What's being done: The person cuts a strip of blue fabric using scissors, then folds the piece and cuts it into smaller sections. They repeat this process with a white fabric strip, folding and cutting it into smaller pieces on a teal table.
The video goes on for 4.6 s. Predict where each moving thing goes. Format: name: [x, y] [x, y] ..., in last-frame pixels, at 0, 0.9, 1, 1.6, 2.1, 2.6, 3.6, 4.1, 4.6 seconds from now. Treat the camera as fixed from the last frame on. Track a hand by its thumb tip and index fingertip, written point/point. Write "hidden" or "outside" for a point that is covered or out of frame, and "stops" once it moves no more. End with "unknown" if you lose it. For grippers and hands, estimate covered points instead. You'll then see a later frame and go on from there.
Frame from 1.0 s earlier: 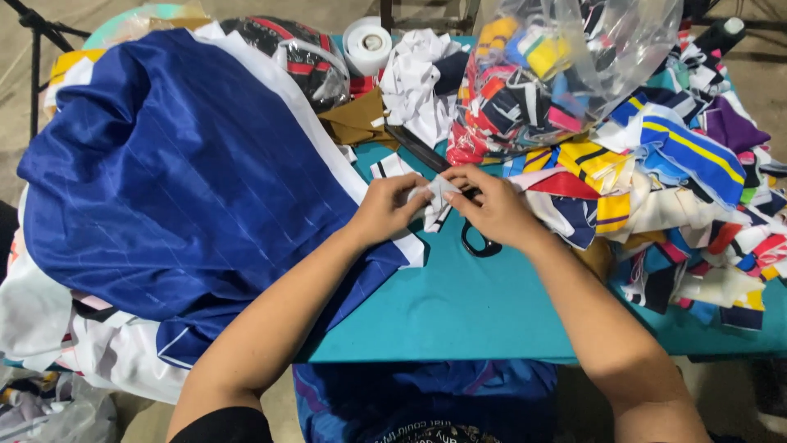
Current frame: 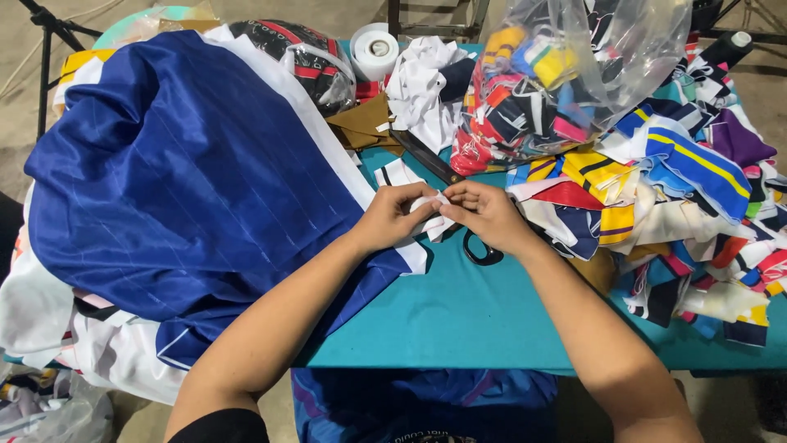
white fabric strip with black stripe: [428, 209] [428, 209] [429, 208] [430, 210] [440, 208] [483, 220] [460, 230] stops
left hand: [438, 201]/[445, 202] [441, 210]/[447, 208] [441, 210]/[447, 208] [442, 212]/[450, 206] [441, 211]/[445, 199] [432, 214]/[431, 210] [392, 228]/[395, 206] [390, 215]/[388, 203] [392, 219]/[389, 214]
right hand: [442, 207]/[442, 194] [484, 221]/[476, 200] [490, 213]/[474, 176] [445, 211]/[445, 198] [457, 199]/[453, 198] [562, 197]/[559, 188] [554, 233]/[549, 228] [556, 232]/[555, 227] [560, 237]/[551, 232]

